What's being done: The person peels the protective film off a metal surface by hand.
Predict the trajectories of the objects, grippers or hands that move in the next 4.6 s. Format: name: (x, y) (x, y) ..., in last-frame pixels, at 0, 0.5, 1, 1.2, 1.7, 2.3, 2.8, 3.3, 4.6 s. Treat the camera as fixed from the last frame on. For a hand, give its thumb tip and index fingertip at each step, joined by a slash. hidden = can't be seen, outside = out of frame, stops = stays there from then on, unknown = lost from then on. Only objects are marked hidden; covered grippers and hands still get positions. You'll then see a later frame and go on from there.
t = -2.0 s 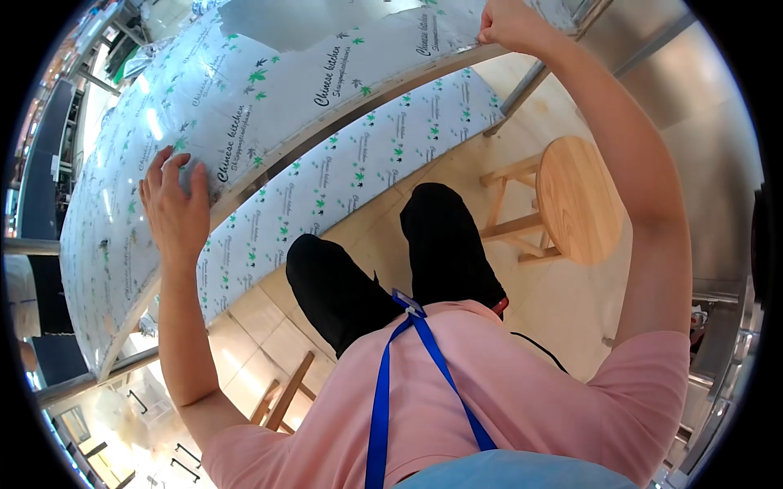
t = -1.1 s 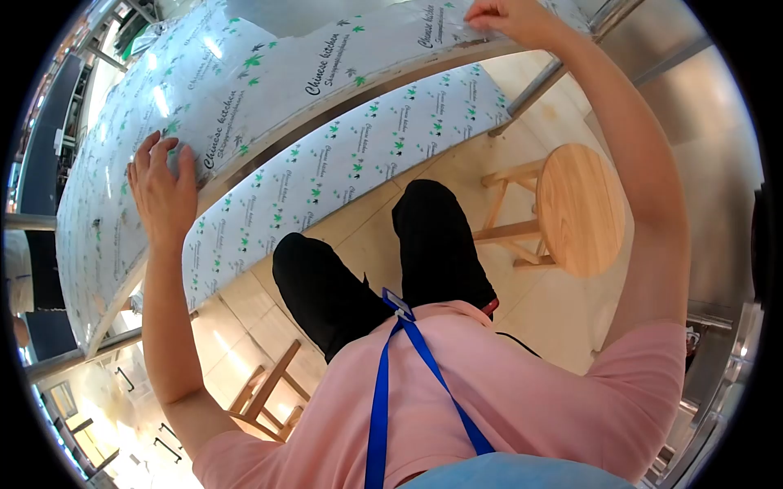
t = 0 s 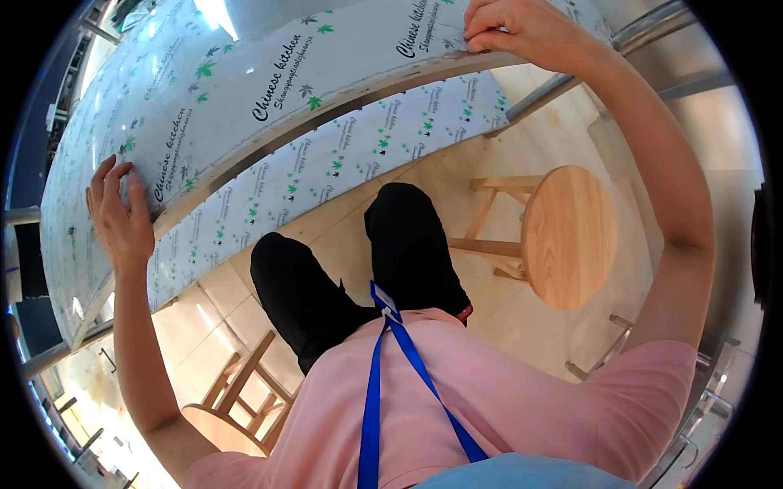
right hand: (477, 49)/(475, 42) (468, 56)/(468, 46) (465, 49)/(463, 43) (463, 50)/(460, 42) (456, 51)/(452, 43) (461, 49)/(457, 43) (464, 49)/(461, 41) (446, 9)/(443, 4) outside

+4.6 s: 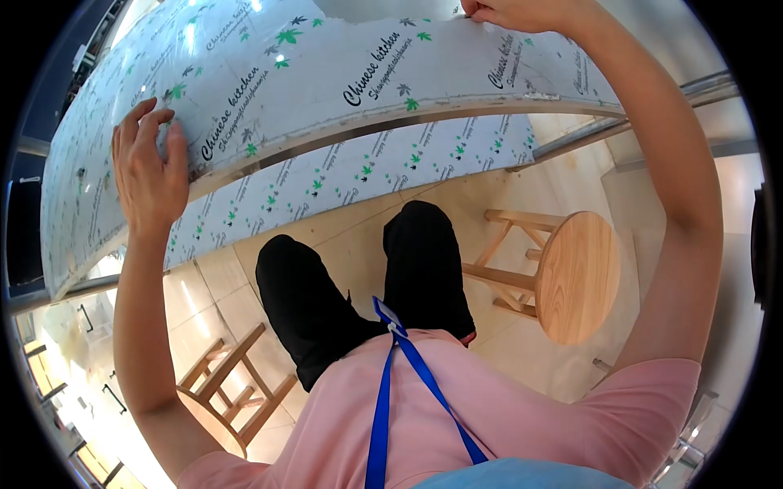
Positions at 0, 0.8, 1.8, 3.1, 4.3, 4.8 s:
left hand: (168, 123)/(163, 111) (288, 29)/(279, 12) (457, 13)/(446, 17) (454, 9)/(439, 15) (461, 11)/(443, 15) (448, 15)/(438, 16)
right hand: (480, 18)/(480, 18) (475, 18)/(465, 16) (494, 7)/(495, 12) (484, 19)/(474, 16) (487, 8)/(480, 10) (486, 9)/(480, 8)

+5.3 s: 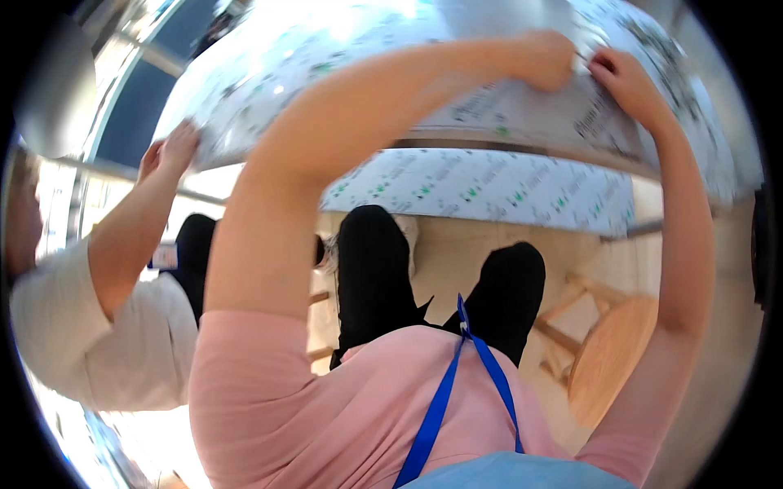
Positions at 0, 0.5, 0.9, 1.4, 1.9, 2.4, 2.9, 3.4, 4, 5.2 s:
thin metal scraper blade: hidden hidden (242, 82) (245, 70) (353, 67) (605, 147) (615, 157) (615, 154) (619, 157) (611, 153)
left hand: (556, 75)/(549, 73) (256, 67)/(252, 65) (250, 80)/(253, 72) (252, 63)/(249, 58) outside (585, 132)/(591, 119) (588, 138)/(602, 141) (583, 137)/(596, 135) (588, 144)/(600, 140) (570, 139)/(590, 134)
right hand: (590, 63)/(596, 65) (589, 69)/(592, 69) (591, 70)/(594, 71) (589, 62)/(589, 58) (518, 5)/(526, 8) (637, 167)/(640, 159) (631, 192)/(636, 176) (630, 189)/(634, 176) (633, 198)/(638, 182) (627, 180)/(630, 163)

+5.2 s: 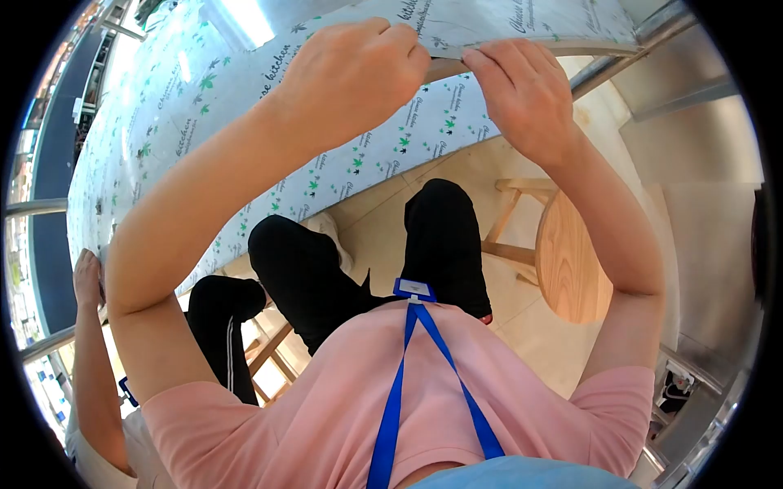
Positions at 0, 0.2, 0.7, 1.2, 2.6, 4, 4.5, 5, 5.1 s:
left hand: (386, 71)/(407, 52) (385, 72)/(406, 54) (385, 74)/(398, 57) (386, 77)/(403, 60) (392, 86)/(404, 69) (387, 73)/(399, 58) (384, 68)/(397, 56) (386, 58)/(391, 48) (385, 56)/(400, 44)
right hand: (480, 76)/(472, 56) (483, 77)/(473, 56) (487, 72)/(478, 51) (481, 85)/(472, 63) (493, 66)/(466, 42) (487, 65)/(460, 40) (488, 62)/(463, 45) (468, 83)/(462, 64) (470, 83)/(461, 60)

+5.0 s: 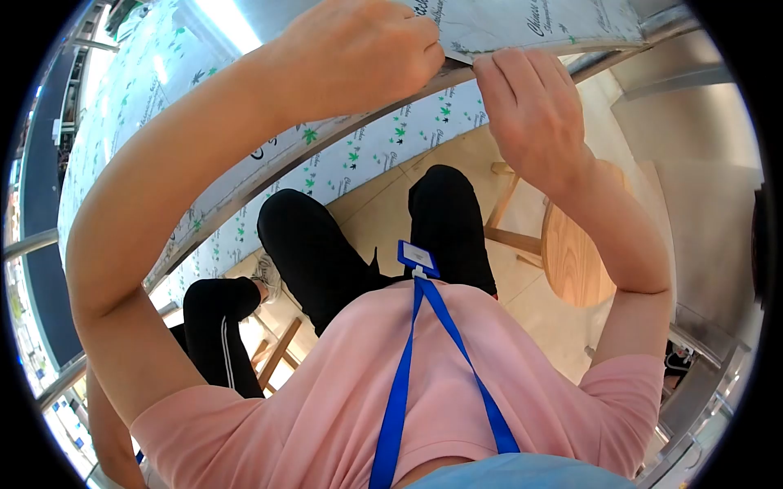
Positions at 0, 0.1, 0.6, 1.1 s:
thin metal scraper blade: (454, 61) (454, 62) (463, 52) (496, 65)
left hand: (400, 65)/(406, 54) (399, 63)/(416, 49) (409, 57)/(406, 46) (443, 87)/(434, 86)
right hand: (489, 93)/(485, 74) (490, 92)/(484, 70) (500, 62)/(484, 45) (535, 83)/(519, 63)

